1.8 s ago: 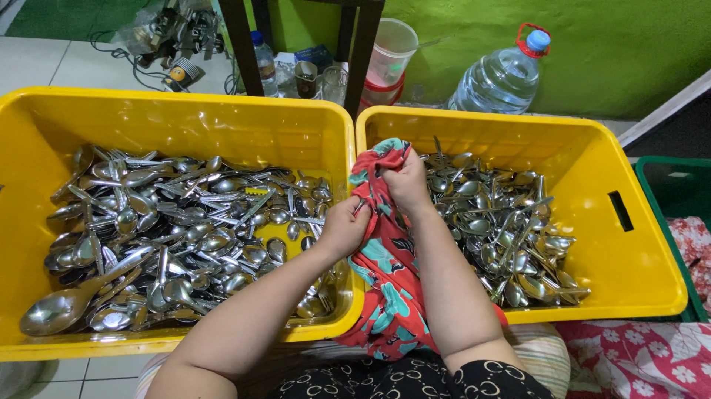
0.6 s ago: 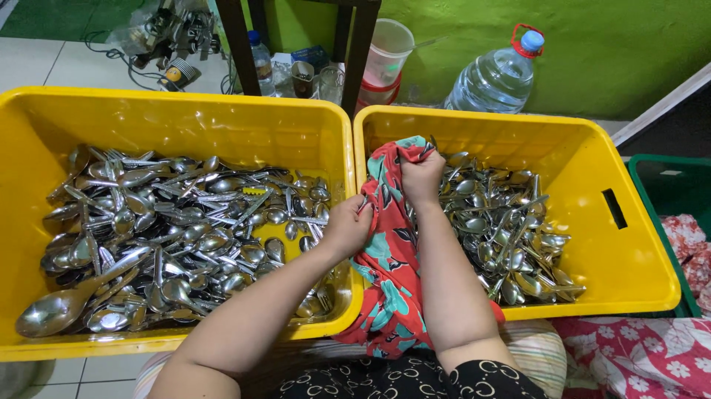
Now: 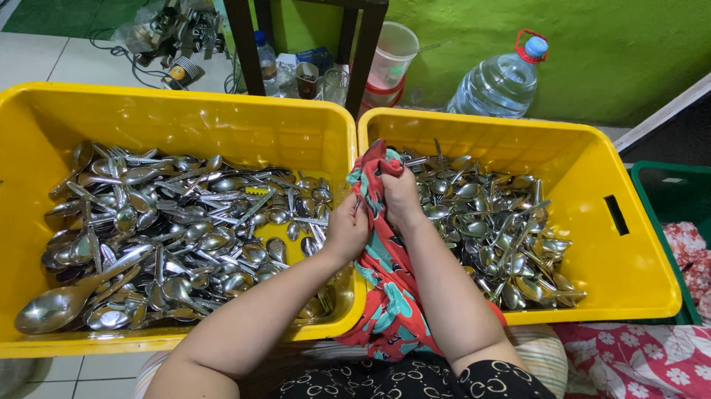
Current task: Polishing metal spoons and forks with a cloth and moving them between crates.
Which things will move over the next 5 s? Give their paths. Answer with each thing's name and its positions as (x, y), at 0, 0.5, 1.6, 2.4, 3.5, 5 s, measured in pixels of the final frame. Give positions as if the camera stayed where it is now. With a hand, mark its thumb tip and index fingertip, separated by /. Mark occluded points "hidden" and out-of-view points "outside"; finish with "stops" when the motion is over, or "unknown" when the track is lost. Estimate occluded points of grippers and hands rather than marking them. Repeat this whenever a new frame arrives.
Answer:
metal spoon: (374, 153) (370, 209) (369, 158) (379, 158) stops
right hand: (371, 178)/(371, 165) (404, 158)/(405, 175) (385, 169)/(376, 172) (397, 168)/(392, 167) (397, 160)/(397, 163) (386, 166)/(385, 170)

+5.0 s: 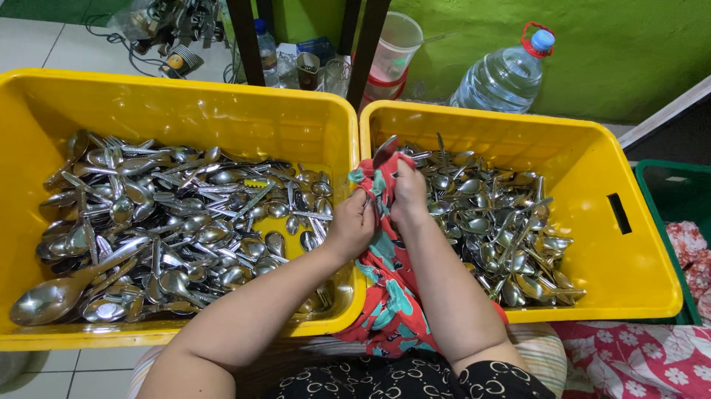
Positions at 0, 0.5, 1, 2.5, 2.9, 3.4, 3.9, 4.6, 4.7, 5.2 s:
red and teal floral cloth: (386, 262) (391, 254) (386, 256) (387, 252) (389, 253) (385, 253) (388, 253) (382, 257) (383, 256) (399, 248)
metal spoon: (384, 153) (392, 160) (386, 151) hidden hidden hidden hidden (362, 148) (358, 148) (460, 132)
left hand: (368, 205)/(374, 209) (374, 212)/(379, 217) (369, 203)/(377, 207) (368, 203)/(375, 214) (372, 206)/(376, 215) (367, 204)/(375, 214) (370, 204)/(376, 211) (354, 199)/(368, 205) (354, 199)/(368, 205) (369, 199)/(369, 202)
right hand: (386, 159)/(386, 164) (419, 151)/(419, 162) (399, 153)/(400, 163) (380, 184)/(380, 156) (394, 155)/(393, 146) (377, 172)/(380, 154) (383, 160)/(383, 154) (373, 174)/(367, 167) (367, 178)/(364, 168) (440, 152)/(437, 148)

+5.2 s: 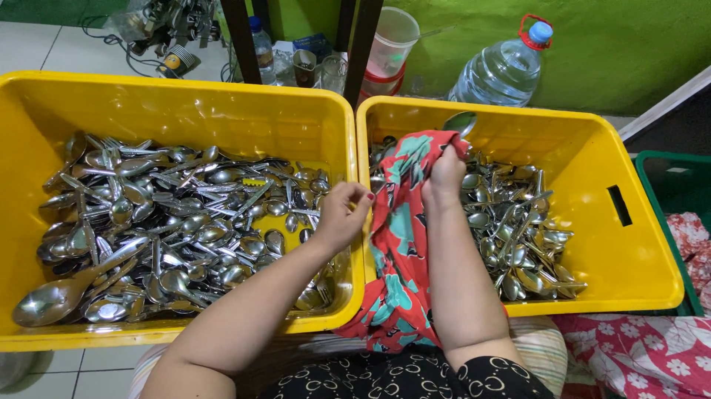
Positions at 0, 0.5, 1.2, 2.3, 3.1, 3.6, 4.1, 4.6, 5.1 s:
red and teal floral cloth: (400, 244) (387, 262) (381, 261) (364, 253) (360, 238) (359, 239) (356, 239) (358, 240) (361, 242)
metal spoon: (459, 126) (345, 158) (329, 160) (315, 156) hidden hidden hidden hidden hidden
left hand: (368, 196)/(368, 198) (339, 162)/(342, 168) (321, 158)/(323, 167) (310, 155)/(312, 161) (292, 206)/(278, 197) (299, 247)/(290, 228) (300, 237)/(298, 234) (296, 202)/(288, 189) (310, 172)/(305, 166)
right hand: (439, 148)/(436, 144) (354, 181)/(351, 181) (337, 194)/(329, 193) (329, 203)/(324, 204) (352, 176)/(357, 166) (346, 173)/(349, 167) (343, 182)/(344, 168) (349, 182)/(347, 170) (340, 197)/(338, 179)

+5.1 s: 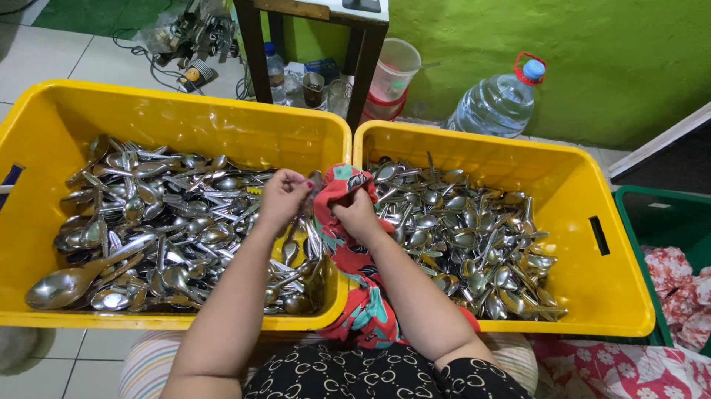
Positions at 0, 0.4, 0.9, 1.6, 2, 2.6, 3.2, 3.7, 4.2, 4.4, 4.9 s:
red and teal floral cloth: (350, 253) (351, 259) (356, 249) (361, 251) (362, 260) stops
small bunch of metal spoons: (310, 191) (312, 205) (332, 222) (331, 222) hidden hidden hidden hidden hidden hidden hidden
left hand: (308, 185)/(303, 180) (316, 188)/(318, 190) (332, 211)/(345, 198) (316, 194)/(327, 193) (346, 223)/(340, 225) (346, 215)/(346, 215) (351, 219)/(349, 217) (353, 220)/(352, 217) (336, 205)/(334, 198) (344, 221)/(347, 209) (350, 227)/(340, 230)
right hand: (333, 209)/(333, 193) (330, 198)/(328, 189) (366, 189)/(364, 178) (361, 190)/(359, 179) (371, 183)/(361, 192) (356, 194)/(358, 177) (366, 184)/(359, 180) (360, 183)/(359, 179) (380, 183)/(370, 179) (376, 190)/(372, 176) (371, 177)/(361, 187)

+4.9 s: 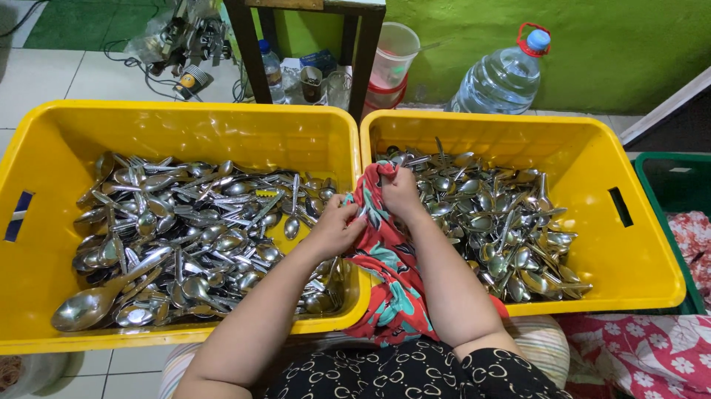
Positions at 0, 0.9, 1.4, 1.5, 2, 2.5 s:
left hand: (366, 222)/(356, 226) (364, 212)/(352, 218) (358, 208)/(350, 218) (355, 206)/(348, 215) (356, 218)/(344, 221) (358, 219)/(346, 223)
right hand: (382, 169)/(373, 180) (384, 171)/(382, 180) (375, 177)/(367, 178) (370, 183)/(365, 180) (371, 190)/(378, 174) (375, 186)/(373, 183)

